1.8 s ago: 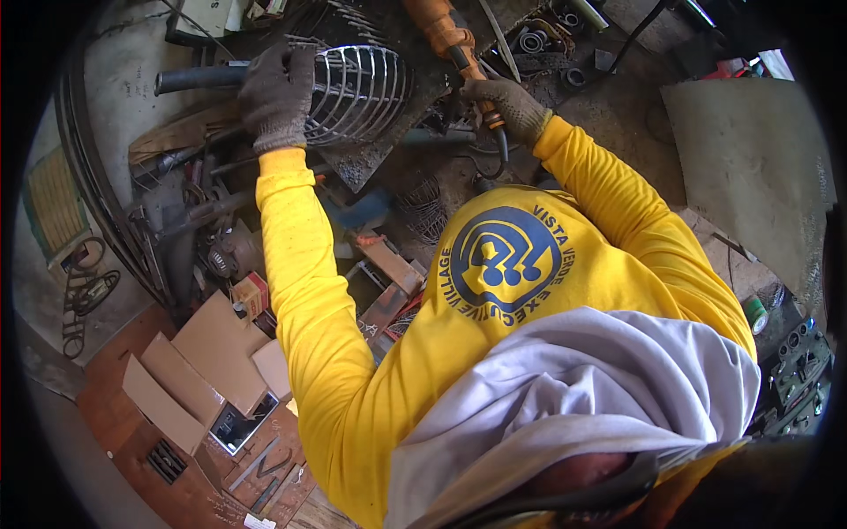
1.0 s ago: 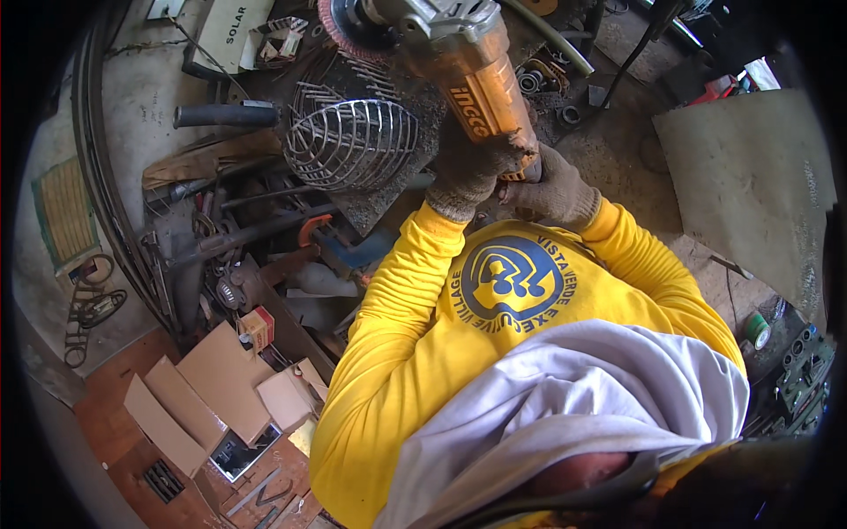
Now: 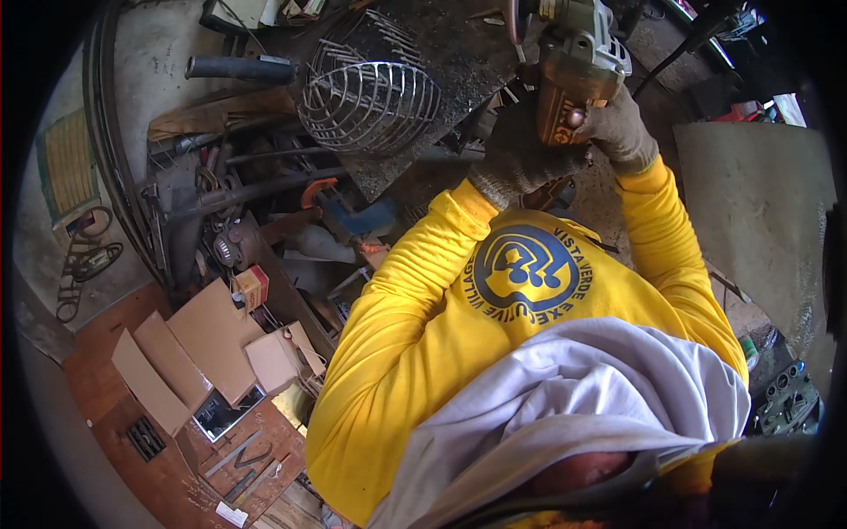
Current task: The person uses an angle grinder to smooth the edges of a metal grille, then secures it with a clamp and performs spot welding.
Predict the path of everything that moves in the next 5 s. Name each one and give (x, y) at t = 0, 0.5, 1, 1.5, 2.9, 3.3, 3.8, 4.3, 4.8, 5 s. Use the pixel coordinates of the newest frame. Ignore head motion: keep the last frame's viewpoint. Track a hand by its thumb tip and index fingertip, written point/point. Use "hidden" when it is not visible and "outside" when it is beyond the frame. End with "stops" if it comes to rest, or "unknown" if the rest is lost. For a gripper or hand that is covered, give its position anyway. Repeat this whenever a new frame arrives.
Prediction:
orange angle grinder: (572, 82) (574, 104) (585, 153) (562, 157) (506, 190) (509, 195) (527, 201) (511, 197) (514, 208) (503, 206)
curved metal wire grille: (369, 106) (385, 105) (411, 142) (402, 145) (402, 164) (405, 164) (429, 170) (409, 178) (416, 168) (407, 176)
left hand: (592, 169)/(576, 103) (328, 77)/(310, 69) (357, 109)/(352, 119) (341, 121)/(332, 134) (350, 155)/(346, 166) (359, 152)/(347, 158) (388, 153)/(376, 154) (370, 159)/(359, 165) (363, 165)/(358, 175) (359, 173)/(354, 180)
right hand: (567, 121)/(560, 74) (565, 124)/(567, 85) (576, 180)/(588, 144) (551, 186)/(564, 144) (515, 243)/(519, 166) (527, 240)/(526, 172) (541, 237)/(544, 170) (528, 249)/(527, 179) (520, 262)/(522, 189) (515, 261)/(515, 188)

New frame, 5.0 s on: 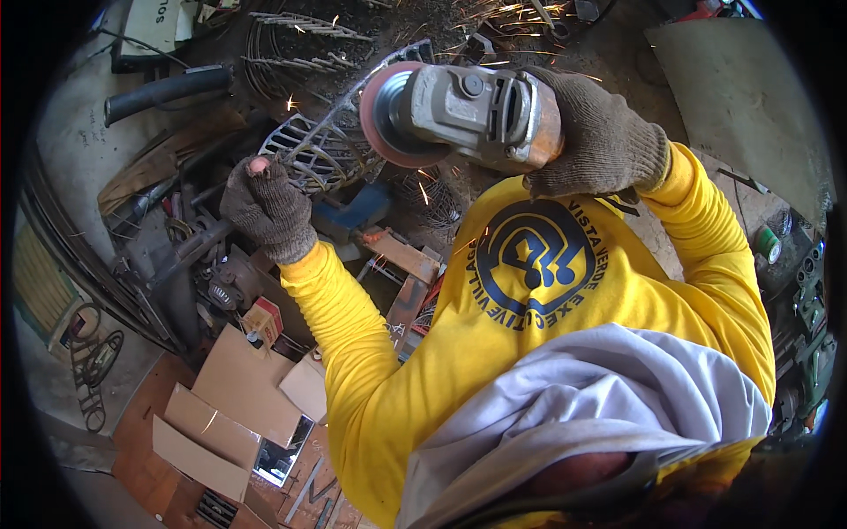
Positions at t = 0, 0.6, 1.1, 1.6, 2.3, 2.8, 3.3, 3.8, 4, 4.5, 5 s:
orange angle grinder: (492, 116) (490, 130) (482, 144) (480, 143) (485, 152) (491, 149) (488, 151) (495, 160) (489, 158) (502, 147) (507, 157)
curved metal wire grille: (336, 130) (338, 133) (340, 139) (334, 129) (341, 130) (351, 128) (352, 131) (354, 125) (351, 128) (364, 109) (364, 118)
left hand: (256, 156)/(268, 167) (261, 169)/(273, 177) (323, 202)/(263, 208) (314, 195)/(283, 213) (308, 201)/(284, 205) (304, 205)/(301, 199) (291, 205)/(297, 195) (319, 184)/(293, 204) (326, 185)/(294, 199) (329, 177)/(299, 183) (322, 185)/(322, 179)
right hand: (540, 195)/(500, 85) (538, 205)/(505, 106) (537, 209)/(486, 121) (533, 212)/(475, 122) (535, 217)/(486, 137) (536, 225)/(500, 115) (536, 217)/(499, 111) (549, 223)/(496, 137) (549, 223)/(493, 136) (557, 202)/(500, 124) (560, 208)/(503, 145)

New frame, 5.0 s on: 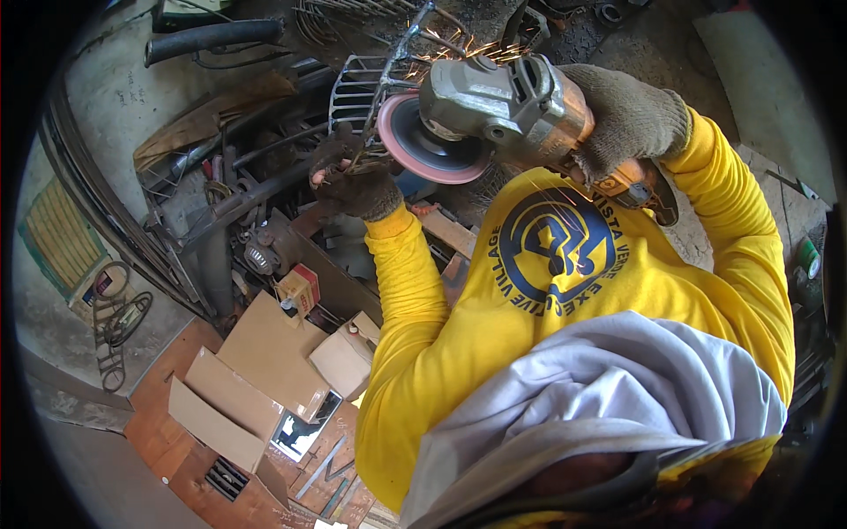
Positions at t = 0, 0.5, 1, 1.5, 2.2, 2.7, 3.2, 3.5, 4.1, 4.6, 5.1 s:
orange angle grinder: (527, 119) (544, 113) (543, 118) (549, 96) (532, 75) (551, 89) (538, 81) (587, 58) (591, 75) (571, 87) (569, 91)
curved metal wire grille: (384, 82) (391, 71) (384, 76) (387, 78) (376, 92) (386, 86) (378, 96) (389, 100) (387, 101) stops
left hand: (338, 149)/(340, 144) (327, 144)/(340, 140) (309, 138)/(300, 132) (335, 117)/(282, 133) (332, 119)/(286, 131) (336, 120)/(296, 128) (307, 132)/(307, 133) (303, 128)/(325, 127) (329, 101)/(329, 103) (338, 101)/(336, 103) unknown
right hand: (585, 179)/(524, 108) (600, 186)/(533, 104) (594, 191)/(561, 92) (586, 185)/(570, 68) (571, 161)/(553, 37) (588, 172)/(566, 52) (579, 169)/(551, 44) (616, 144)/(601, 37) (620, 152)/(599, 54) (610, 156)/(587, 54) (616, 160)/(576, 60)

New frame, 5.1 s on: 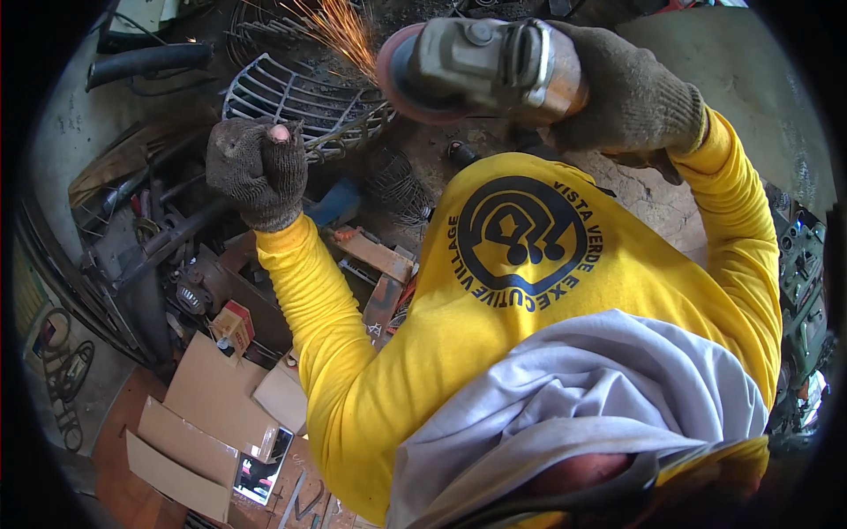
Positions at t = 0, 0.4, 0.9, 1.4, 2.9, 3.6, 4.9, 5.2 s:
orange angle grinder: (511, 74) (515, 67) (503, 66) (481, 54) (491, 71) (489, 67) (478, 79) (482, 79)
curved metal wire grille: (315, 103) (314, 104) (303, 108) (308, 102) (307, 90) (296, 92) (279, 117) (280, 113)
right hand: (563, 137)/(517, 44) (555, 142)/(520, 55) (546, 131)/(511, 43) (522, 116)/(499, 26) (526, 138)/(513, 53) (514, 127)/(504, 55) (531, 136)/(500, 53) (531, 130)/(499, 48)

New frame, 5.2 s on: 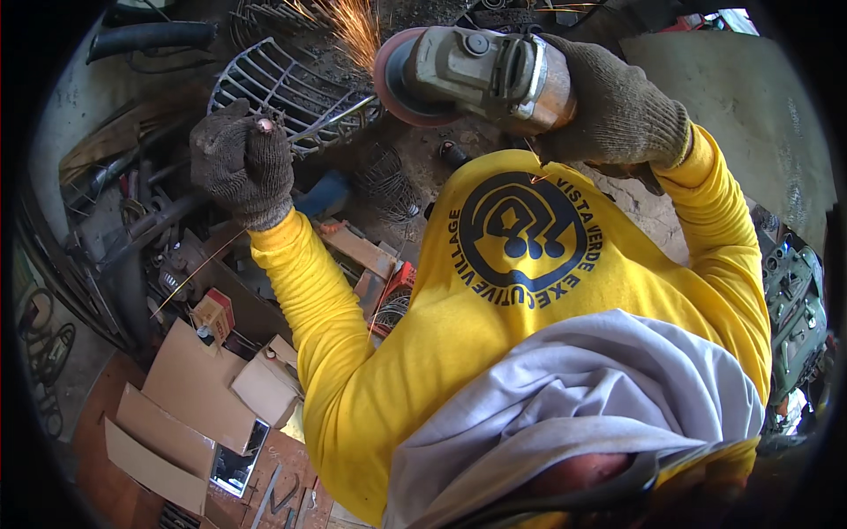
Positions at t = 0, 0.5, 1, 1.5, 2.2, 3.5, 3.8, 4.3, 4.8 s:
orange angle grinder: (503, 82) (506, 73) (488, 70) (460, 85) (492, 84) (475, 102) (474, 98) (484, 80) (506, 52)
curved metal wire grille: (296, 95) (294, 101) (293, 93) (297, 74) (298, 88) stops
left hand: (264, 113)/(258, 110) (270, 120)/(262, 118) (244, 92)/(240, 93) (236, 82)/(228, 91) (207, 104)/(211, 96) (198, 111)/(206, 101) (201, 106)/(209, 98) (207, 107)/(213, 100) (209, 96)/(207, 86)
right hand: (545, 136)/(521, 55) (546, 135)/(509, 51) (525, 128)/(515, 39) (496, 151)/(477, 59) (519, 153)/(505, 55) (509, 159)/(482, 64) (514, 160)/(493, 62) (523, 156)/(497, 51) (532, 127)/(522, 33)

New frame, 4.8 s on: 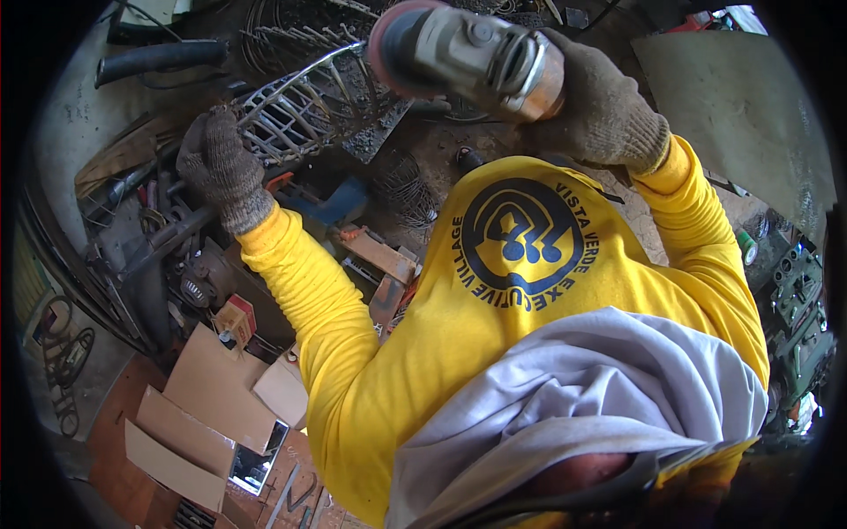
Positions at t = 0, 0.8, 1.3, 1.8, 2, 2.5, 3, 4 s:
orange angle grinder: (498, 66) (478, 98) (507, 86) (517, 103) (526, 103) (512, 97) (511, 72) (502, 88)
curved metal wire grille: (310, 106) (302, 118) (322, 104) (349, 101) (358, 102) (330, 110) (318, 92) (321, 97)
left hand: (224, 119)/(222, 110) (225, 121)/(228, 113) (237, 95)/(243, 100) (278, 75)/(270, 88) (285, 74)/(275, 84) (253, 89)/(252, 96) (225, 84)/(231, 83) (246, 67)/(237, 68)
right hand: (527, 138)/(513, 46) (514, 166)/(495, 76) (543, 159)/(522, 57) (549, 149)/(541, 64) (563, 155)/(545, 65) (555, 155)/(527, 61) (532, 133)/(518, 48) (523, 148)/(511, 72)

